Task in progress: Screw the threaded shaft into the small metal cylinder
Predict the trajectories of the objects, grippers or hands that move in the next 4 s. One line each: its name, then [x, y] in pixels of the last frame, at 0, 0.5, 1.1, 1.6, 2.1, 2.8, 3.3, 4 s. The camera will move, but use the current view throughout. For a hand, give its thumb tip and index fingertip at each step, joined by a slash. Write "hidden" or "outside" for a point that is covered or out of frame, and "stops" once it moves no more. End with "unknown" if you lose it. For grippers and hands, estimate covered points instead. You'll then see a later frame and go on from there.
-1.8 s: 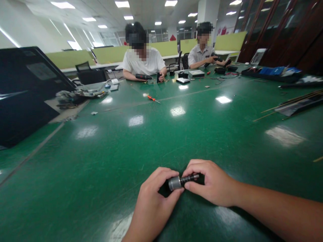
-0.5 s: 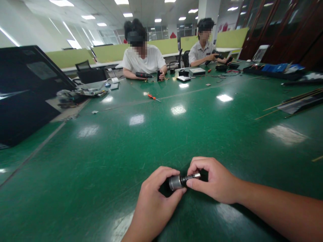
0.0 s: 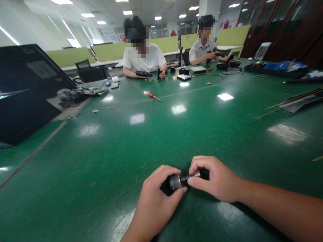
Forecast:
left hand: [181, 187]/[182, 177] [182, 187]/[184, 179] [182, 187]/[185, 179] [182, 187]/[185, 179] [183, 187]/[186, 179] [183, 187]/[185, 175] [182, 182]/[180, 170] [182, 182]/[181, 171]
right hand: [189, 181]/[194, 182] [188, 185]/[190, 183] [189, 186]/[190, 184] [189, 186]/[190, 184] [189, 185]/[191, 184] [189, 185]/[191, 183] [190, 175]/[194, 179] [190, 170]/[196, 178]

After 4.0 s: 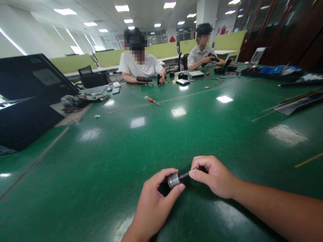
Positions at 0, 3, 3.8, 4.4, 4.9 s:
metal cylinder with threaded shaft: hidden hidden hidden [128, 223] [180, 190]
right hand: [188, 173]/[194, 180] [192, 208]/[178, 215] [194, 228]/[179, 221] [191, 200]/[179, 181] [195, 189]/[179, 170]

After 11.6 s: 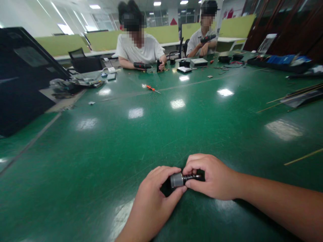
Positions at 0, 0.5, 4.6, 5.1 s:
right hand: [188, 184]/[185, 181] [189, 184]/[185, 180] [198, 234]/[185, 217] [197, 235]/[184, 217]

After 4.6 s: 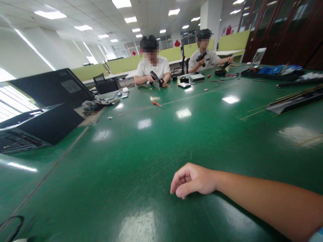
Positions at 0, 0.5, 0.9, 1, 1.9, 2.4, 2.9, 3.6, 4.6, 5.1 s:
right hand: [177, 200]/[172, 195] [176, 201]/[172, 195] [176, 202]/[170, 193] [176, 196]/[169, 183] [179, 174]/[175, 170] stops

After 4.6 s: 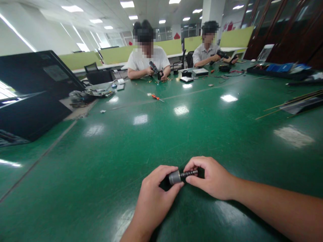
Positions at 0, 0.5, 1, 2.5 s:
right hand: [189, 179]/[186, 177] [188, 180]/[186, 178] [189, 180]/[187, 178] [187, 168]/[197, 186]

